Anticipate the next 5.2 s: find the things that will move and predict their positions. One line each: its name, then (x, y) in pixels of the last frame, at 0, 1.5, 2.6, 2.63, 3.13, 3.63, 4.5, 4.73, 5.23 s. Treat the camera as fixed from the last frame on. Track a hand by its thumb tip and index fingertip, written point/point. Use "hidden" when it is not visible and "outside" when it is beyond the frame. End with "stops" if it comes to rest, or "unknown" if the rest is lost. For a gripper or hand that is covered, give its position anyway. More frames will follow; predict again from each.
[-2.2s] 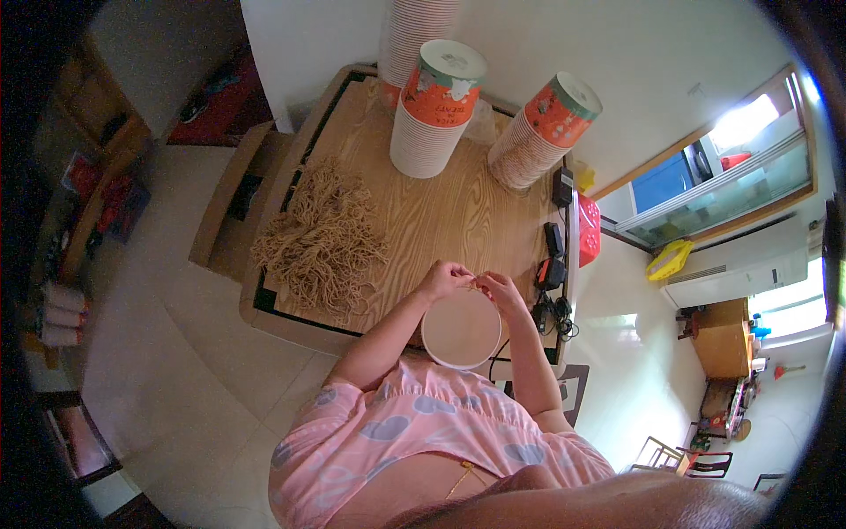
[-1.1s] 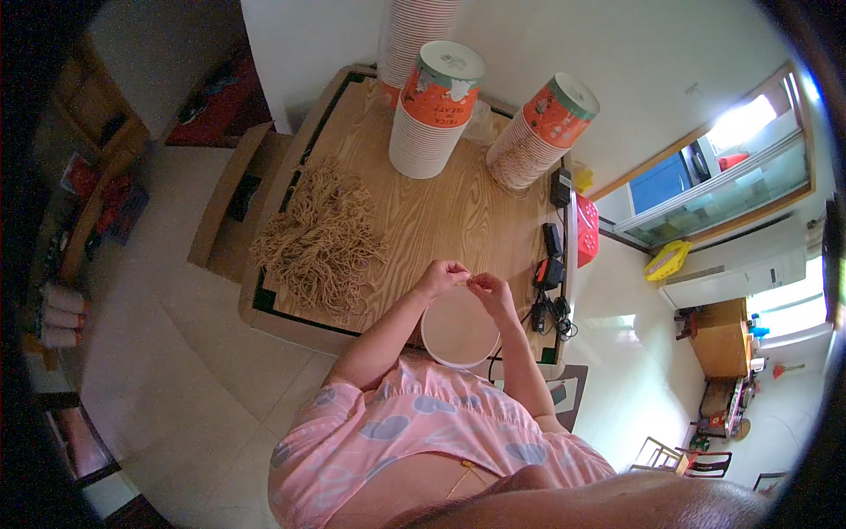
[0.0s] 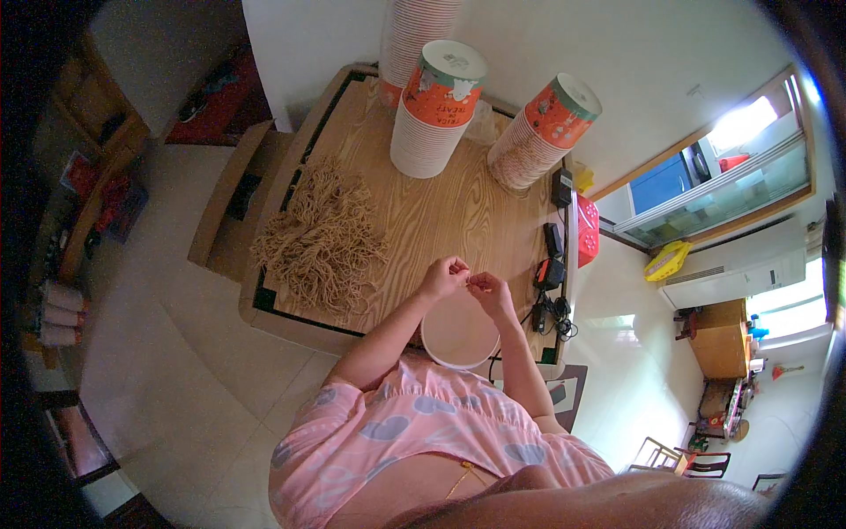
left hand: (468, 272)/(465, 271) (466, 270)/(464, 270) (470, 266)/(468, 264) (470, 266)/(467, 264) (468, 261)/(464, 261) (471, 256)/(469, 255) (466, 260)/(464, 258) (449, 251)/(448, 251) (459, 285)/(459, 283)
right hand: (470, 286)/(470, 283) (474, 278)/(474, 277) (472, 274)/(472, 276) (472, 274)/(472, 276) (473, 267)/(468, 271) (474, 266)/(472, 271) (475, 265)/(472, 272) (472, 280)/(471, 284) (469, 289)/(467, 291)

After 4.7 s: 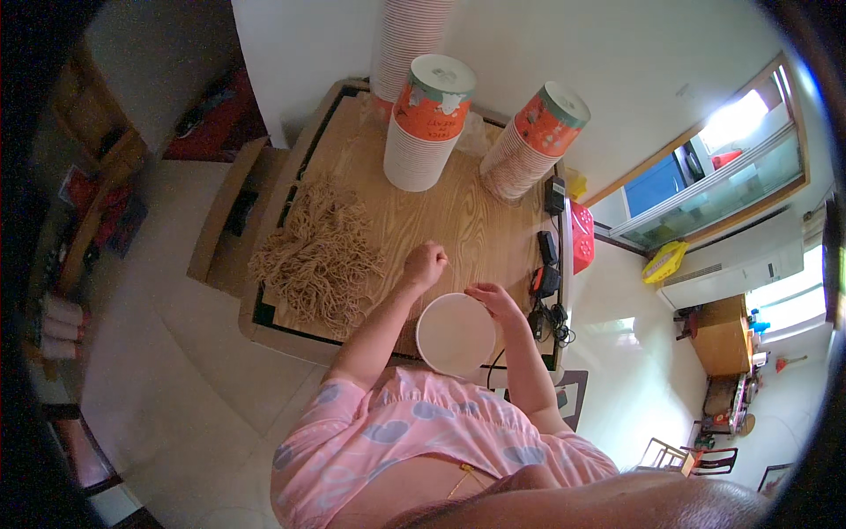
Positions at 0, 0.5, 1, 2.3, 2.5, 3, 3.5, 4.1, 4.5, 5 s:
orange and white paper bucket: (456, 333) (450, 338) (454, 333) (455, 337) (456, 337) (455, 337) (472, 295) (421, 283) (403, 281) (394, 312)
piece of tan twine: (455, 276) (459, 293) (467, 302) (466, 310) (467, 310) (467, 310) hidden hidden hidden hidden
left hand: (443, 262)/(442, 262) (454, 295)/(455, 294) (455, 291)/(457, 290) (460, 303)/(458, 301) (461, 304)/(459, 301) (463, 300)/(462, 295) (434, 266)/(438, 260) (391, 264)/(392, 249) (354, 247)/(359, 235) (352, 242)/(362, 246)
right hand: (467, 290)/(467, 294) (464, 299)/(462, 301) (475, 306)/(478, 302) (474, 314)/(476, 306) (473, 315)/(475, 308) (472, 313)/(477, 308) (504, 269)/(508, 269) (459, 243)/(465, 246) (445, 240)/(453, 244) (428, 264)/(432, 267)

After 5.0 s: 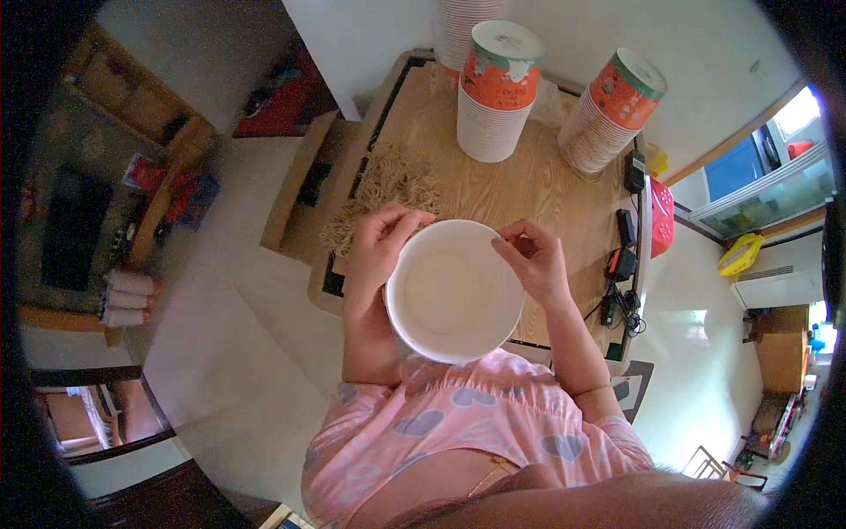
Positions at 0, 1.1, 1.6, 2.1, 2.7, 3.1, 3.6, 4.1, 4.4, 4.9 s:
orange and white paper bucket: (455, 291) (513, 290) (499, 314) (485, 301) (503, 298) stops
piece of tan twine: hidden (518, 240) (527, 290) (519, 310) (508, 332) (501, 345) (516, 328) (530, 312) (520, 307) (526, 303)
left hand: (417, 217)/(429, 220) (484, 217)/(480, 208) (507, 259)/(514, 249) (474, 233)/(480, 206) (526, 309)/(531, 305) (485, 341)/(485, 340) (522, 357)/(535, 316) (523, 311)/(519, 307) (514, 290)/(519, 288) (521, 301)/(522, 291)
right hand: (497, 241)/(501, 244) (552, 288)/(562, 267) (531, 336)/(532, 329) (511, 276)/(506, 250) (533, 324)/(535, 294) (526, 349)/(523, 348) (512, 342)/(513, 336) (540, 311)/(539, 315) (526, 318)/(533, 296) (535, 309)/(534, 302)

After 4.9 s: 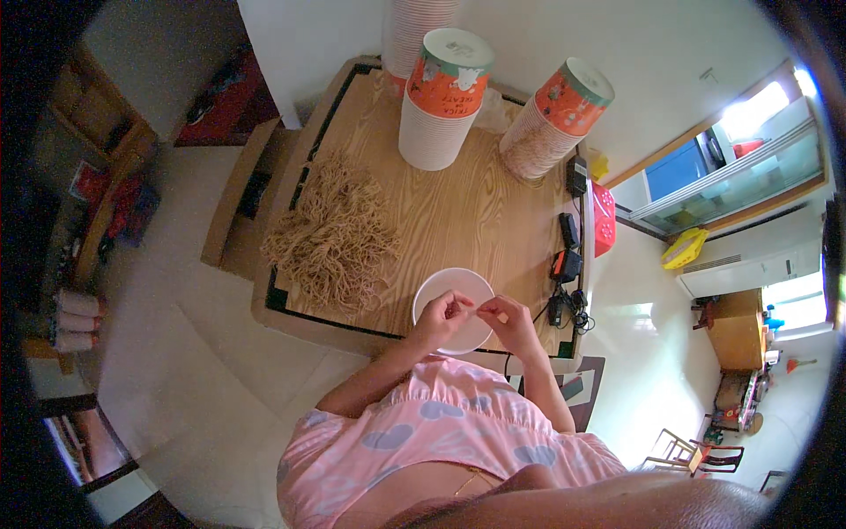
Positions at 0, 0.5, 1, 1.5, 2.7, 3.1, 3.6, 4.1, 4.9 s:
orange and white paper bucket: (455, 309) (454, 315) (455, 314) (455, 314) (458, 320) (471, 328) (466, 328) stops
piece of tan twine: (475, 311) (484, 288) (485, 284) (483, 283) (488, 261) (482, 271) (486, 270) (486, 272) (482, 275)
left hand: (470, 309)/(469, 298) (478, 293)/(475, 293) (475, 287)/(470, 288) (476, 288)/(473, 287) (466, 269)/(466, 266) (480, 279)/(474, 276) (481, 268)/(479, 270) stops
right hand: (484, 315)/(483, 309) (500, 285)/(499, 285) (499, 288)/(493, 282) (493, 282)/(485, 281) (492, 272)/(492, 273) (487, 270)/(487, 271) (480, 281)/(483, 277) (477, 284)/(479, 281) (486, 275)/(489, 274)

